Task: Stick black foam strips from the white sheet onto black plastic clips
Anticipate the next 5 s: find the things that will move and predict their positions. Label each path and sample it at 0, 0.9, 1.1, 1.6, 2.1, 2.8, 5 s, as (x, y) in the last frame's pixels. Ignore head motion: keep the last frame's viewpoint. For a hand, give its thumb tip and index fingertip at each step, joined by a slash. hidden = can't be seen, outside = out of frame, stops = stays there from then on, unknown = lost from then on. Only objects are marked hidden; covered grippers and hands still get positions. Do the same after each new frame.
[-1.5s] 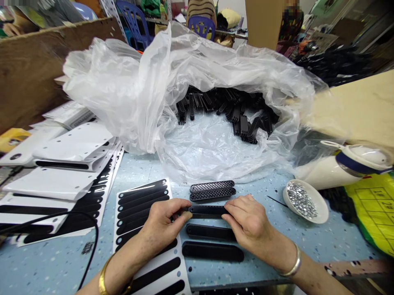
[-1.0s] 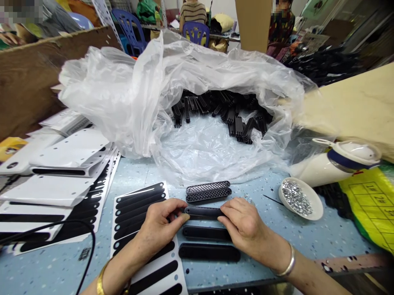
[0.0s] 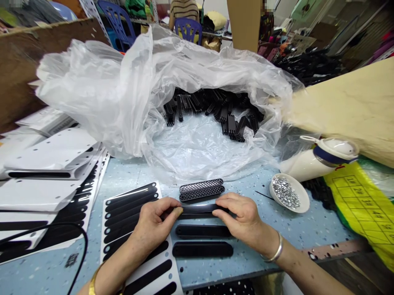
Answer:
white sheet of black foam strips: (135, 243) (135, 243) (135, 243) (135, 243) (135, 243) (135, 243) (130, 275)
black foam strip: (199, 210) (200, 211) (200, 210) (200, 211) (201, 211) (203, 219) (203, 219)
left hand: (181, 208)/(183, 211) (182, 207)/(185, 212) (182, 207)/(184, 213) (182, 208)/(185, 213) (182, 208)/(185, 212) (172, 214)/(174, 206) outside
right hand: (216, 208)/(212, 208) (218, 213)/(212, 213) (216, 213)/(212, 213) (217, 216)/(212, 211) (219, 218)/(213, 211) (237, 212)/(231, 205) outside

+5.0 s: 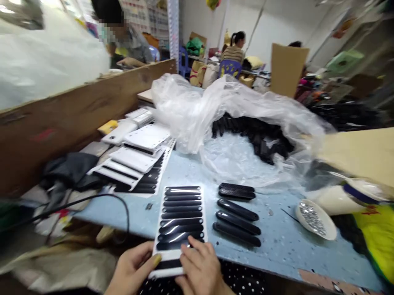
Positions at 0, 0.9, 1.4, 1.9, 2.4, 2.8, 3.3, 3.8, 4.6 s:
white sheet of black foam strips: (181, 231) (178, 247) (187, 221) (195, 197) stops
black plastic clip: (236, 195) (236, 195) (236, 195) (236, 195) (236, 195) (236, 195) (236, 195) (232, 192) (234, 203)
black foam strip: hidden (181, 248) (225, 218) (238, 224) (244, 209) (244, 206) (251, 201) (255, 190) (236, 197)
left hand: (164, 257)/(166, 254) (175, 251)/(174, 263) unknown
right hand: (176, 277)/(177, 262) (175, 253)/(168, 241) (229, 206)/(225, 203) (232, 222)/(227, 223) (245, 209)/(240, 207) (256, 214)/(250, 209) (261, 212)/(258, 209) (260, 197)/(258, 192) (250, 203)/(246, 196)

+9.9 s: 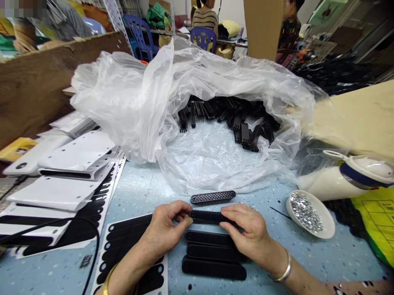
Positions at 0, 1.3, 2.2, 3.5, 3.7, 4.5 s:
black plastic clip: (209, 220) (208, 220) (209, 220) (218, 219) (218, 219) (213, 215)
black foam strip: (209, 216) (209, 215) (210, 215) (218, 214) (219, 215) (213, 213)
left hand: (189, 217)/(194, 216) (192, 210)/(192, 218) (194, 211)/(192, 217) (206, 217)/(216, 215) (206, 217)/(216, 216) (155, 205)/(159, 197)
right hand: (224, 219)/(219, 216) (222, 219)/(219, 212) (230, 220)/(223, 209) (234, 222)/(228, 215) (234, 222)/(228, 216) outside

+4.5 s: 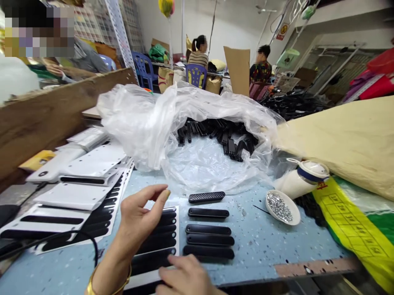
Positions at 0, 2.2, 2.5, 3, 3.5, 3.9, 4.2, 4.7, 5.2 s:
white sheet of black foam strips: (154, 250) (173, 267) (177, 264) (174, 244) stops
black plastic clip: (207, 197) (207, 197) (207, 197) (207, 197) (207, 197) (203, 201) (203, 201) (202, 203) (202, 204)
black foam strip: hidden hidden (191, 243) (204, 218) (225, 189) (208, 196) (204, 196) stops
right hand: (161, 285)/(163, 281) (186, 265)/(183, 245) (187, 252)/(187, 241) (215, 225)/(208, 216) (229, 193)/(227, 189) (220, 198)/(216, 194) (215, 197)/(211, 193) (211, 199)/(208, 195) (211, 198)/(207, 195)

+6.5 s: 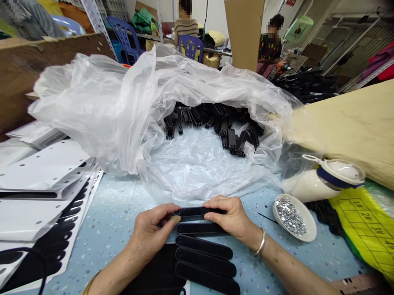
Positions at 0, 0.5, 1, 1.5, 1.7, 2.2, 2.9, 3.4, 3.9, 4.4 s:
black plastic clip: (195, 216) (195, 218) (195, 217) (194, 218) (194, 217) (194, 218) (197, 217) (201, 215) stops
black foam strip: (195, 211) (195, 213) (195, 212) (194, 212) (194, 212) (194, 212) (198, 212) (201, 211) (205, 213) (203, 214)
left hand: (179, 216)/(181, 210) (180, 219)/(181, 212) (180, 220)/(181, 213) (180, 219)/(181, 213) (180, 219)/(181, 213) (184, 216)/(182, 212) (185, 209)/(183, 213) (185, 210)/(182, 212) (202, 217)/(197, 214) (200, 214)/(198, 217)
right hand: (205, 215)/(202, 207) (207, 214)/(202, 207) (207, 215)/(203, 208) (207, 215)/(202, 211) (207, 214)/(202, 211) (206, 214)/(201, 211) (206, 216)/(203, 208) (224, 202)/(217, 202) (216, 208)/(214, 214) (209, 211)/(214, 219)

